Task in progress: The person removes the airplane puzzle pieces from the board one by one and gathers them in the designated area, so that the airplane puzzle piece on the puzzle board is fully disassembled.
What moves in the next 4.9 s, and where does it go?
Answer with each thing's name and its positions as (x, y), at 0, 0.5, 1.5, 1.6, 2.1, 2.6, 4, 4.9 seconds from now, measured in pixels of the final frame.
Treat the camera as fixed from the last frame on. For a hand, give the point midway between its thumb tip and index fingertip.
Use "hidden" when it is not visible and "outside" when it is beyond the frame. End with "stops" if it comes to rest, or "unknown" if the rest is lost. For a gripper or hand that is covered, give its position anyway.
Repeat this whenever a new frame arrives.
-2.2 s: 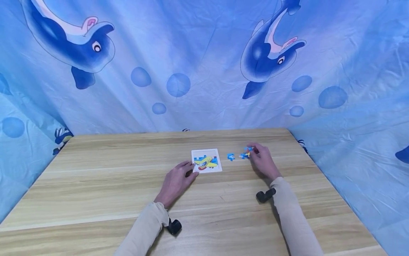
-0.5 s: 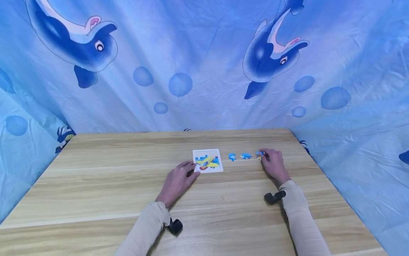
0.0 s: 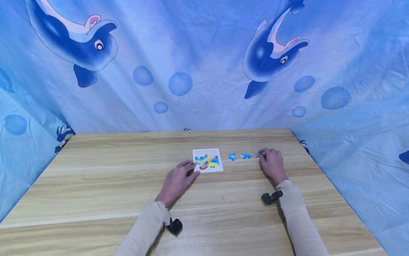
right hand: (259, 155) (258, 151) (212, 155) (209, 156) (200, 157) (194, 160) stops

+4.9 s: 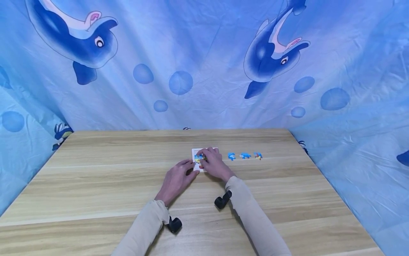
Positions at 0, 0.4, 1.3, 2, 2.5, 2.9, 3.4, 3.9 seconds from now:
puzzle piece with blue top and yellow wing: (199, 159) (199, 158) (201, 157) (212, 159) (220, 161) (226, 164) (233, 167) (236, 169)
right hand: (195, 159) (195, 159) (196, 158) (209, 160) (216, 162) (223, 165) (230, 168) (233, 171)

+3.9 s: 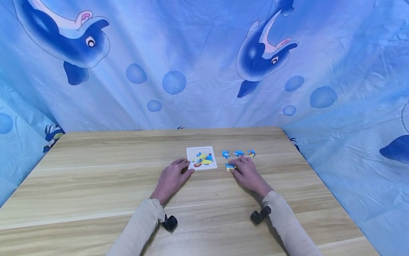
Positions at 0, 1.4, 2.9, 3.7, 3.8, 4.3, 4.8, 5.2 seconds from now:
right hand: (227, 168) (229, 165) (208, 158) (200, 157) (198, 156) stops

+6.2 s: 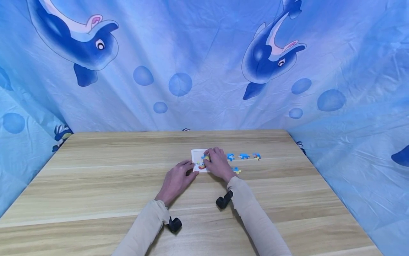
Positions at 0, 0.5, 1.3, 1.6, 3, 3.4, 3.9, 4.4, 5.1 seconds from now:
yellow and blue airplane body puzzle piece: (206, 158) (205, 158) (205, 158) (205, 158) (206, 156) (205, 156) (206, 155) (211, 155) (221, 157)
right hand: (200, 158) (200, 158) (200, 158) (200, 158) (200, 157) (200, 158) (201, 156) (206, 155) (218, 157)

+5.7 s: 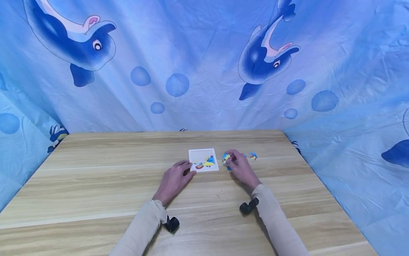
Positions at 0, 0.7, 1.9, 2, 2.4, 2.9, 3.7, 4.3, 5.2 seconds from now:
yellow and blue airplane body puzzle piece: (227, 158) (234, 160) (243, 163) (243, 163) (244, 165) stops
right hand: (223, 158) (230, 159) (240, 163) (240, 163) (241, 165) (242, 166) (242, 168) (242, 169) (245, 166)

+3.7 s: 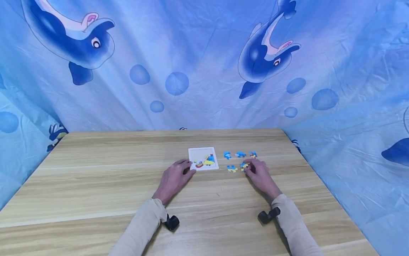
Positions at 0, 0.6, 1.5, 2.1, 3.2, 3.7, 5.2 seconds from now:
right hand: (242, 166) (242, 168) (245, 165) (244, 161) (230, 158) (222, 158) (207, 157)

